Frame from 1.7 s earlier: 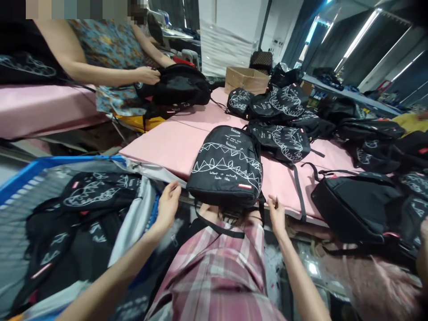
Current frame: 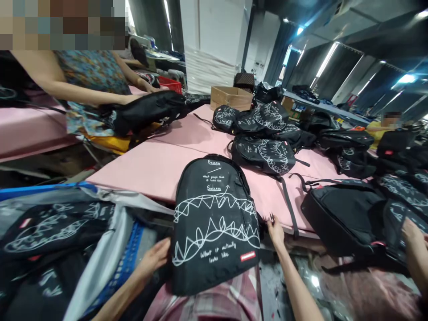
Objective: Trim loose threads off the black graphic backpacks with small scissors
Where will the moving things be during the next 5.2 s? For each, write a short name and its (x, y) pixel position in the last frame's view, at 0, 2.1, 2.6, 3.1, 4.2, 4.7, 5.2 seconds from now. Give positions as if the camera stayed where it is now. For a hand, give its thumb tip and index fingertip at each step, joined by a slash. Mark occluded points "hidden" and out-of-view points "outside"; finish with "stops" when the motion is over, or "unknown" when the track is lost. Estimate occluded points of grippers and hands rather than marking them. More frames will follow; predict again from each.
black backpack with white Success graphic: (214, 223) (144, 273) (162, 252) (218, 179) (216, 177) (203, 173) (220, 175)
right hand: (269, 219)/(273, 214) (250, 200)/(238, 218) (253, 174)/(250, 180) (252, 179)/(254, 178) (227, 181)/(236, 183) (223, 193)/(228, 192) (247, 189)/(246, 187)

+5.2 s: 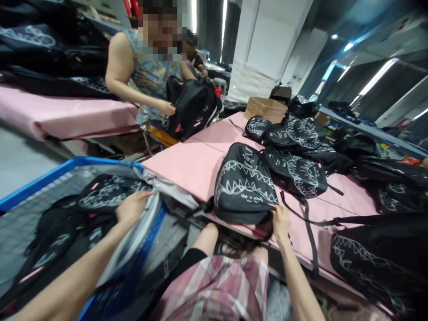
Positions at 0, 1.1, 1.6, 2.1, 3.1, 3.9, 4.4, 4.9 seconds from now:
black backpack with white Success graphic: (245, 185) (236, 199) (233, 233) (235, 227) (232, 233) (233, 234) (242, 238) (237, 241)
small black thread scissors: (290, 238) (295, 229) (291, 230) hidden hidden (291, 228) stops
left hand: (159, 192)/(165, 194) (238, 236)/(251, 230) unknown
right hand: (271, 206)/(270, 203) (293, 228)/(292, 233) (291, 227)/(287, 230) (278, 210)/(274, 205) (275, 286)/(264, 277) (267, 245)/(262, 234) unknown

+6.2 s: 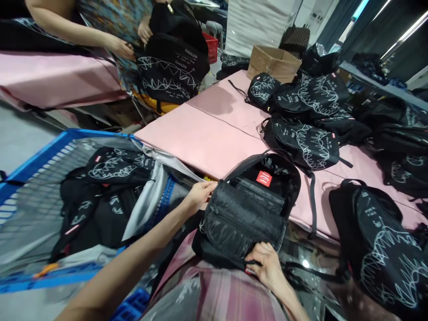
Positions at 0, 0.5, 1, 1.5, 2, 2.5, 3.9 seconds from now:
left hand: (219, 184)/(220, 185) (226, 185)/(224, 181) (234, 173)/(229, 173) (240, 173)/(231, 174) (242, 174)/(232, 174) (242, 176)/(233, 174) (239, 178)/(235, 175)
right hand: (247, 265)/(246, 263) (256, 243)/(256, 245) (257, 173)/(248, 169) (254, 178)/(243, 172) unknown

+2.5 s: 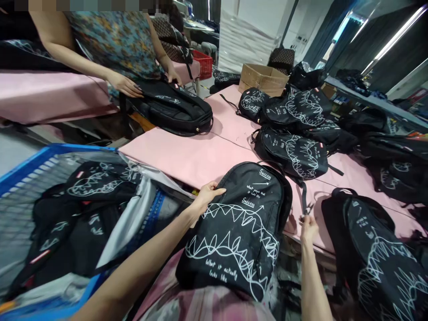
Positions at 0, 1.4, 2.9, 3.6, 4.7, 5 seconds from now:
small black thread scissors: hidden (232, 194) (238, 244) (243, 247) (293, 246) (297, 246)
left hand: (227, 190)/(218, 188) (223, 193)/(219, 190) (211, 218)/(211, 221) (213, 212)/(208, 221) (269, 223)/(269, 215) (283, 245)/(284, 240)

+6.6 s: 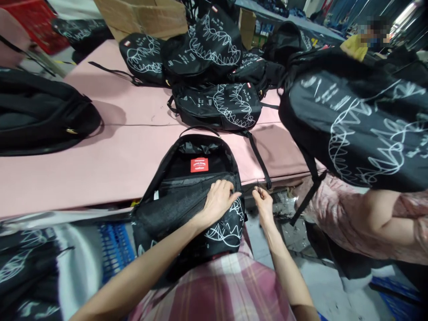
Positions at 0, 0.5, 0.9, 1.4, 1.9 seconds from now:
small black thread scissors: (258, 188) (244, 185) (246, 190) (237, 189) (263, 183)
left hand: (237, 192)/(234, 191) (228, 189)/(226, 195) stops
right hand: (253, 190)/(253, 189) (234, 186)/(236, 190) (241, 190)/(242, 186) (241, 191)/(239, 190) (259, 183)/(261, 180)

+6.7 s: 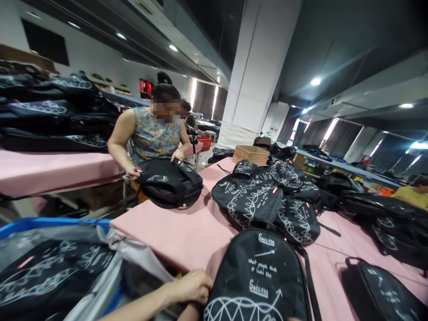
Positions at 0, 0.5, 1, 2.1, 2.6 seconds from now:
black backpack with white Success graphic: (257, 294) outside outside outside outside
left hand: (208, 301)/(209, 301) (230, 225)/(232, 225) unknown

